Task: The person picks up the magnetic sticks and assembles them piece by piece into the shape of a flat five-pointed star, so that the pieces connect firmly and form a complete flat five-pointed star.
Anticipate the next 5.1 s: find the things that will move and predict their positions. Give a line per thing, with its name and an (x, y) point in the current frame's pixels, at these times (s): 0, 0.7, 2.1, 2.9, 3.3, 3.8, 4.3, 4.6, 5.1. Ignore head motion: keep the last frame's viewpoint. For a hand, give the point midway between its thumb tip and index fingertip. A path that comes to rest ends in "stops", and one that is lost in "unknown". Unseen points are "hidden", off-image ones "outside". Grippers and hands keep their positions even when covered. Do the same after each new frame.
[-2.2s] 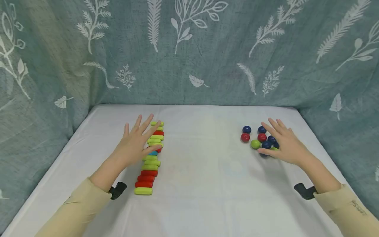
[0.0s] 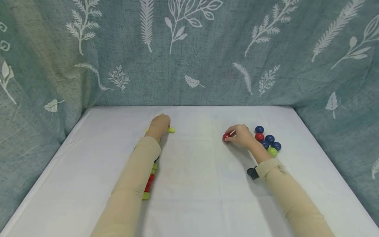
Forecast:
red magnetic ball: (227, 138) (209, 140) (203, 139) stops
lime green magnetic stick: (169, 130) (192, 139) (199, 148) (205, 150) stops
lime green magnetic stick: (153, 131) (153, 131) (153, 131) (154, 131) (154, 131) (171, 134) (191, 141) (194, 141) (196, 140)
left hand: (161, 128) (183, 140) (182, 141) (145, 129) (145, 129) (163, 133) (182, 140) (185, 140) (192, 138)
right hand: (217, 136) (202, 137) (196, 137) stops

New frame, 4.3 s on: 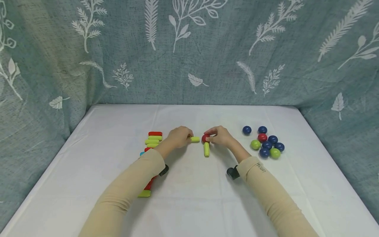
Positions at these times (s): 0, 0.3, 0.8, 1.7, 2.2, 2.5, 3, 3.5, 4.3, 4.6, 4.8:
red magnetic ball: (205, 139) (206, 139) (205, 139) (189, 139) (186, 139) (186, 138) (186, 138) (186, 138) (188, 149) (192, 156) (193, 157)
lime green magnetic stick: (207, 149) (207, 149) (207, 149) (198, 144) (197, 140) (197, 139) (197, 139) (197, 139) (192, 141) (192, 145) (192, 144)
lime green magnetic stick: (194, 140) (196, 140) (198, 139) (184, 150) (186, 150) (186, 149) (186, 149) (186, 149) (199, 155) (205, 155) (205, 156)
dark blue magnetic ball: (247, 130) (247, 130) (247, 130) (247, 130) (243, 133) (233, 135) (215, 138) (208, 138) (197, 132) (191, 135) (191, 136)
left hand: (185, 138) (187, 139) (195, 137) (184, 138) (181, 137) (181, 137) (181, 137) (181, 136) (182, 148) (186, 154) (184, 151)
right hand: (198, 136) (198, 136) (199, 135) (233, 123) (233, 130) (224, 132) (207, 135) (200, 135) (196, 142) (197, 154) (198, 154)

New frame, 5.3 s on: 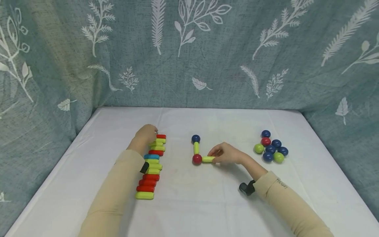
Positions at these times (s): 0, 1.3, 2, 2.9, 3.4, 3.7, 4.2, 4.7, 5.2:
red magnetic stick: (160, 136) (201, 132) (200, 134) (200, 134) (200, 134) (200, 134) (201, 136) stops
dark blue magnetic ball: (266, 134) (266, 134) (266, 134) (266, 134) (264, 133) (252, 133) (225, 133) (213, 133) (211, 133)
left hand: (151, 132) (189, 134) (189, 138) stops
right hand: (202, 158) (202, 159) (203, 159) (255, 126) (254, 130) (243, 130) (217, 129) (205, 130) (202, 130)

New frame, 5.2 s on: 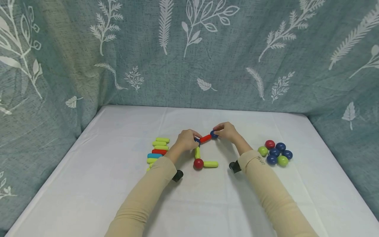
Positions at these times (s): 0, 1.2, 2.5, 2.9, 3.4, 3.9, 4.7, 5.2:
red magnetic ball: (198, 164) (206, 169) (225, 161) stops
lime green magnetic stick: (198, 153) (200, 159) (213, 161) stops
lime green magnetic stick: (211, 164) hidden (227, 150) stops
dark blue magnetic ball: (197, 142) (196, 148) (201, 160) stops
red magnetic stick: (205, 139) (202, 141) (196, 150) stops
dark blue magnetic ball: (214, 134) (206, 134) (193, 141) stops
lime green magnetic stick: (163, 140) (163, 140) hidden (163, 140) (173, 131) (201, 134) stops
left hand: (192, 140) (191, 148) (168, 137) (154, 137) (163, 131) (190, 135) (190, 138) (189, 138)
right hand: (206, 131) (195, 171) (215, 160) (215, 160) (215, 160) (215, 160) (216, 161) (249, 141)

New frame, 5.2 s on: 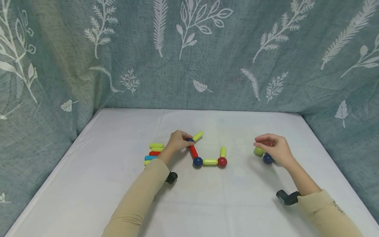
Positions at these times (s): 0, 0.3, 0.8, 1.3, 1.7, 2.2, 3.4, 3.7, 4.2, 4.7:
red magnetic ball: (222, 162) (222, 162) (222, 162) (222, 162) (222, 162) (222, 162) (222, 162) (222, 163) (227, 156) (225, 145)
lime green magnetic stick: (210, 162) (210, 162) (210, 162) (210, 162) (210, 162) (210, 162) (210, 162) (210, 162) (218, 161) (224, 155)
lime green magnetic stick: (223, 152) (223, 152) (223, 152) (223, 152) (223, 152) (223, 152) (223, 152) (223, 152) (220, 148) (216, 141)
dark blue magnetic ball: (198, 162) (198, 162) (198, 162) (198, 162) (198, 162) (198, 162) (198, 162) (198, 162) (208, 169) (221, 165)
red magnetic stick: (194, 152) (194, 152) (194, 152) (194, 152) (194, 152) (194, 152) (194, 152) (194, 152) (199, 162) (209, 165)
dark blue magnetic ball: (190, 141) (190, 141) (190, 141) (190, 141) (190, 141) (191, 142) (190, 143) (190, 142) (189, 152) (197, 164)
lime green magnetic stick: (198, 136) (198, 136) (198, 136) (198, 136) (198, 136) (198, 136) (200, 140) (199, 140) (194, 145) (193, 152)
dark blue magnetic ball: (283, 153) (283, 153) (283, 153) (285, 150) (273, 135) (226, 133) (208, 135) (208, 135) (198, 138) (191, 144)
left hand: (186, 140) (186, 140) (186, 140) (186, 139) (187, 139) (186, 141) (187, 142) (187, 143) (185, 153) (188, 160)
right hand: (246, 141) (269, 141) (274, 149) (276, 147) (265, 133) (218, 132) (211, 147) (212, 161) (217, 153) (217, 143)

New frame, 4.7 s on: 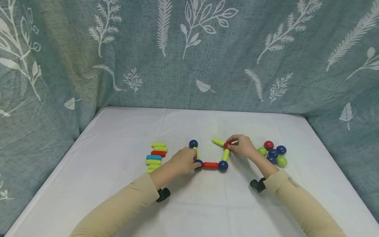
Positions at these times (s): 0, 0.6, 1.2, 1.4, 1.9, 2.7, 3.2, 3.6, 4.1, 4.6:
lime green magnetic stick: (158, 145) (159, 144) (183, 130) (194, 132) (203, 138) stops
dark blue magnetic ball: (281, 149) (281, 149) (281, 149) (281, 149) (281, 149) (281, 149) (281, 149) (281, 149) (259, 130) (219, 131)
left hand: (190, 160) (149, 143) (172, 131) (184, 133) (193, 139) stops
right hand: (219, 144) (218, 143) (219, 143) (219, 143) (219, 143) (247, 140) (271, 145) (271, 146) (250, 128) (211, 129)

